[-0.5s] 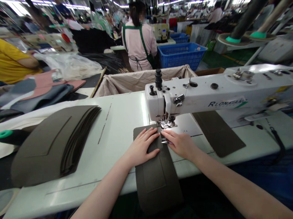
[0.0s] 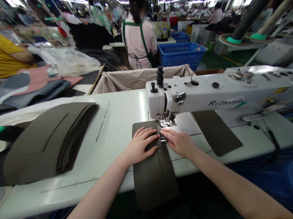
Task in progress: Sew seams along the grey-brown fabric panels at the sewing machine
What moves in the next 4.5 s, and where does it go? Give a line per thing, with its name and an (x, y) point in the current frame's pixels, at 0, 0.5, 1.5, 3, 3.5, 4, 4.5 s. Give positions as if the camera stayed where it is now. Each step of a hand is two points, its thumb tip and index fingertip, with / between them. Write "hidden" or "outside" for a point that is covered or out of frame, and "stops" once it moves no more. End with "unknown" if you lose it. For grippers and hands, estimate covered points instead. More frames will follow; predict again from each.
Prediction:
grey-brown fabric panel: (153, 161) (152, 151) (145, 122) (143, 109) stops
left hand: (155, 147)/(160, 137) (155, 147)/(160, 137) (155, 145)/(160, 135) (155, 140)/(155, 126) (154, 139)/(155, 126) (154, 140)/(154, 124) (155, 139)/(152, 123)

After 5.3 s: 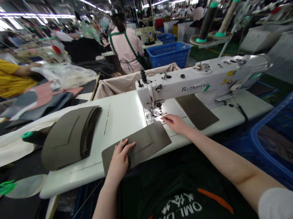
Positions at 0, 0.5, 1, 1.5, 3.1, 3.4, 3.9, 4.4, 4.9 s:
grey-brown fabric panel: (138, 147) (139, 149) (140, 149) (139, 146) (72, 130) stops
grey-brown fabric panel: (198, 111) (198, 111) (198, 111) (198, 111) (196, 108) (178, 122) (145, 156) (149, 143) (149, 142)
small thread snips: (168, 120) (188, 149) (175, 148) (180, 149) (195, 121) (175, 152) (155, 126) (157, 124) (157, 126)
left hand: (126, 153)/(134, 145) (168, 150)/(169, 149) (170, 151)/(170, 152) (140, 145)/(135, 135) (109, 124)/(104, 113) (158, 132)/(162, 124) (147, 147)/(150, 135) (150, 132)/(151, 120) (151, 131)/(152, 120)
right hand: (164, 121)/(163, 121) (183, 151)/(183, 151) (176, 153)/(179, 156) (177, 152)/(181, 155) (193, 119)/(195, 115) (178, 152)/(180, 150) (158, 129)/(152, 124) (159, 125)/(153, 119) (160, 126)/(153, 119)

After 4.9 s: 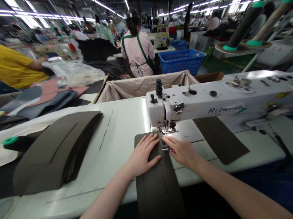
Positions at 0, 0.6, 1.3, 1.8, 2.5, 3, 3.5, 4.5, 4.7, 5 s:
grey-brown fabric panel: (156, 173) (155, 176) (153, 165) (151, 153) (147, 132) (145, 125) (144, 118) (144, 118) (145, 118) (136, 142)
left hand: (159, 157)/(161, 141) (159, 155)/(161, 140) (157, 153)/(161, 143) (157, 153)/(161, 143) (156, 153)/(161, 142) (156, 151)/(160, 140) (157, 148)/(157, 133) (156, 148)/(154, 132) (157, 148)/(154, 131) (139, 145)/(135, 133)

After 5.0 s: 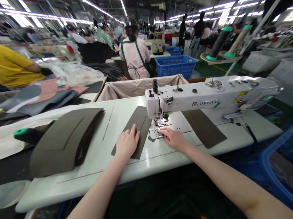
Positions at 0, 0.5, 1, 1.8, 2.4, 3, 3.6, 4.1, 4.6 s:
grey-brown fabric panel: (135, 131) (140, 159) (140, 164) (141, 163) (137, 159) (64, 128) (63, 135) (63, 138) (63, 138)
grey-brown fabric panel: (204, 127) (204, 127) (204, 127) (204, 127) (204, 127) (204, 127) (203, 126) (196, 133) (143, 184)
small thread snips: (164, 136) (172, 132) (188, 172) (180, 172) (187, 170) (199, 157) (210, 145) (194, 159) (160, 155)
left hand: (138, 135)/(134, 125) (127, 168)/(137, 156) (173, 170)/(175, 168) (171, 170)/(173, 169) (138, 158)/(130, 144) (61, 121)/(47, 120) (91, 133)/(82, 121) (147, 151)/(153, 148) (151, 162)/(154, 148)
right hand: (165, 138)/(159, 132) (168, 132)/(168, 134) (186, 176)/(188, 177) (180, 177)/(183, 179) (183, 172)/(186, 177) (195, 159)/(194, 155) (204, 144)/(208, 135) (198, 162)/(193, 159) (158, 159)/(155, 154)

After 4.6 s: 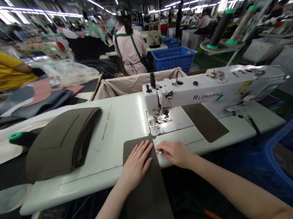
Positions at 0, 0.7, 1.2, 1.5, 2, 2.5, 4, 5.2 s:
grey-brown fabric panel: (146, 181) (152, 151) (152, 149) (152, 148) (151, 148) (151, 146) (145, 120) (140, 107)
small thread snips: (161, 151) (162, 132) stops
left hand: (153, 159)/(155, 145) (156, 138)/(157, 127) (156, 140)/(157, 126) (156, 140)/(157, 126) (156, 139)/(157, 126) (154, 137)/(157, 129) (153, 136)/(157, 129) (153, 132)/(152, 121)
right hand: (160, 156)/(156, 151) (165, 133)/(159, 127) stops

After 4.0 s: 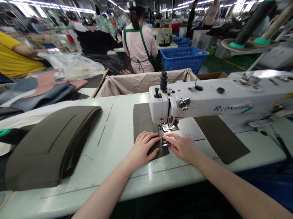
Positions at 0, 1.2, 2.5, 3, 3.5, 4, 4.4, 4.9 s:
grey-brown fabric panel: (149, 130) (145, 114) (144, 116) (144, 115) (127, 175) (144, 178) (146, 179) (147, 180)
small thread snips: (168, 145) (168, 145) (168, 145) (169, 145) (174, 140) (208, 179) (199, 194) (197, 189)
left hand: (157, 149)/(162, 140) (157, 143)/(157, 129) (156, 144)/(155, 128) (156, 141)/(151, 126) (119, 185)/(132, 168) (184, 192)/(189, 182) (189, 193)/(190, 193) (191, 192)/(192, 191)
right hand: (171, 145)/(164, 138) (172, 145)/(164, 138) (172, 146)/(164, 138) (172, 146)/(165, 139) (175, 143)/(171, 138) (202, 180)/(199, 175) (200, 202)/(205, 206) (200, 197)/(205, 203)

